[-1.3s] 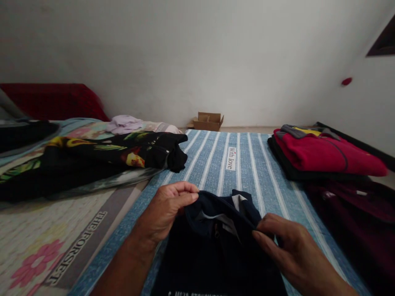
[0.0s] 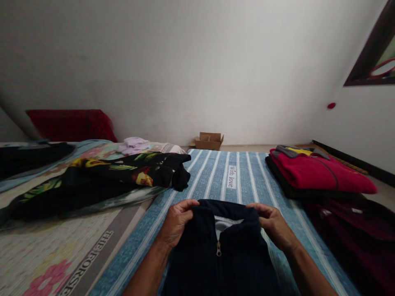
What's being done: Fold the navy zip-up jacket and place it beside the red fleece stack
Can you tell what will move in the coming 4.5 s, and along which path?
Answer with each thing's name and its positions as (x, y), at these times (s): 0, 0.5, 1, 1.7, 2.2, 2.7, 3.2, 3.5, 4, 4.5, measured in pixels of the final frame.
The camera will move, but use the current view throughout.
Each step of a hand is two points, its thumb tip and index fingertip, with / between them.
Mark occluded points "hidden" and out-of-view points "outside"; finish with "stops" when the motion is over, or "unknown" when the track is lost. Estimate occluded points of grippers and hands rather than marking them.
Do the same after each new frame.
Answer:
navy zip-up jacket: (220, 268) (221, 272) (222, 272) (221, 275) (223, 275) (223, 275) (218, 274) (218, 275) stops
left hand: (200, 213)/(199, 205) (200, 204)/(198, 205) (195, 205)/(195, 207) (195, 217)/(197, 215) (194, 209)/(199, 212) (198, 211)/(200, 210) (199, 216)/(201, 217) (199, 214)/(202, 219) (200, 218)/(202, 226) (197, 205)/(196, 208)
right hand: (250, 220)/(246, 210) (247, 209)/(247, 211) (256, 216)/(247, 198) (244, 216)/(238, 208) (253, 217)/(250, 220) (239, 224)/(242, 224) (207, 215)/(205, 202) (207, 214)/(205, 208) (209, 210)/(206, 212) (207, 208)/(208, 212)

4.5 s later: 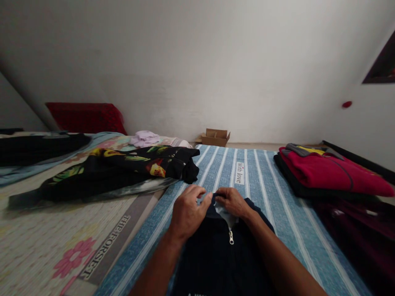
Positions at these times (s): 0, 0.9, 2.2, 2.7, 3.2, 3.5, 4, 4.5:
navy zip-up jacket: (227, 261) (223, 255) (224, 244) (222, 236) (222, 234) stops
left hand: (209, 195)/(207, 197) (207, 208)/(208, 197) (211, 212)/(211, 198) (212, 213)/(212, 198) (210, 201)/(209, 201) (209, 204)/(208, 207) (207, 203)/(206, 213) (205, 204)/(204, 213)
right hand: (217, 200)/(217, 203) (213, 203)/(209, 197) (211, 204)/(211, 208) (209, 205)/(212, 204) (206, 207)/(213, 203) stops

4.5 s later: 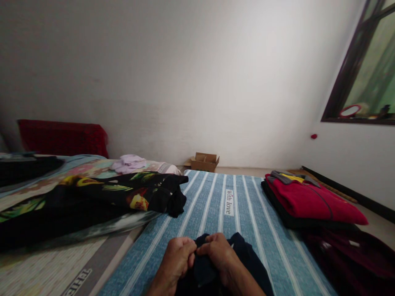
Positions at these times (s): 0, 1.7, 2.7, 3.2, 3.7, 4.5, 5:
navy zip-up jacket: (214, 284) (218, 294) outside outside outside outside outside
left hand: (195, 246)/(194, 259) (196, 246)/(202, 227) (195, 241)/(205, 238) (196, 243)/(206, 250) (194, 235)/(202, 240) (209, 247)/(213, 243) (204, 241)/(208, 238)
right hand: (197, 252)/(204, 243) (200, 255)/(204, 250) (207, 271)/(200, 268) (214, 273)/(203, 272) (211, 261)/(209, 253) (241, 240)/(236, 234) (249, 236)/(243, 233)

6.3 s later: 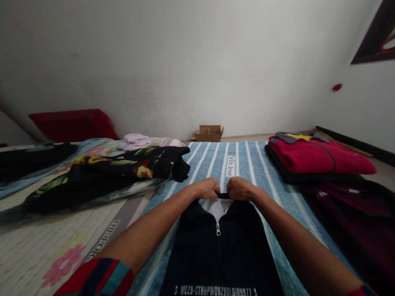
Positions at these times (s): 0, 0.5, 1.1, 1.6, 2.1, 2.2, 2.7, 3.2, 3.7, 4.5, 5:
navy zip-up jacket: (219, 255) (219, 255) (219, 255) (219, 255) (218, 253) (216, 252) (216, 252) (216, 251) (215, 250) (216, 249) (217, 243)
left hand: (215, 200)/(219, 201) (218, 201)/(222, 199) (221, 201)/(229, 194) (225, 199)/(234, 194) (224, 198)/(232, 199) (224, 197)/(232, 198) (227, 200)/(235, 197) (237, 201)/(238, 198) (233, 197)/(235, 198) (233, 197)/(235, 199) (241, 199)/(237, 200)
right hand: (233, 196)/(229, 197) (226, 199)/(222, 196) (234, 198)/(228, 195) (249, 192)/(239, 189) (247, 200)/(238, 193) (247, 201)/(238, 193) (248, 199)/(239, 195) (249, 197)/(244, 195) stops

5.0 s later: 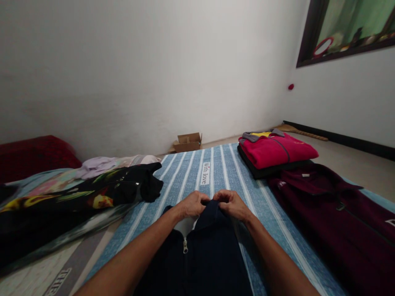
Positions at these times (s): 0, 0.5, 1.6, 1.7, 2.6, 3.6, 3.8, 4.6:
navy zip-up jacket: (188, 266) (188, 265) (189, 273) stops
left hand: (212, 211)/(209, 212) (212, 210)/(209, 209) (211, 210)/(210, 210) (212, 212)/(209, 211) (210, 211)/(207, 211) (209, 207)/(210, 212) (211, 205)/(210, 211) (212, 203)/(215, 206)

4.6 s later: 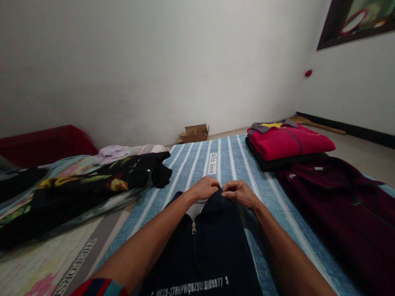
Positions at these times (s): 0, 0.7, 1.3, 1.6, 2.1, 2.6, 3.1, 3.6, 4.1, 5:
left hand: (217, 191)/(220, 194) (222, 209)/(219, 204) (221, 206)/(222, 197) (217, 206)/(218, 197) (211, 212)/(216, 201) (205, 232)/(210, 223) (205, 242)/(210, 240) (210, 256)/(207, 265) (208, 256)/(211, 258) (217, 200)/(216, 201)
right hand: (221, 195)/(224, 196) (223, 193)/(216, 186) (223, 189)/(215, 189) (228, 199)/(229, 202) (228, 216)/(226, 209) (230, 218)/(223, 206) (230, 223)/(225, 214) (225, 202)/(215, 199) (227, 202)/(215, 207) (227, 190)/(231, 193)

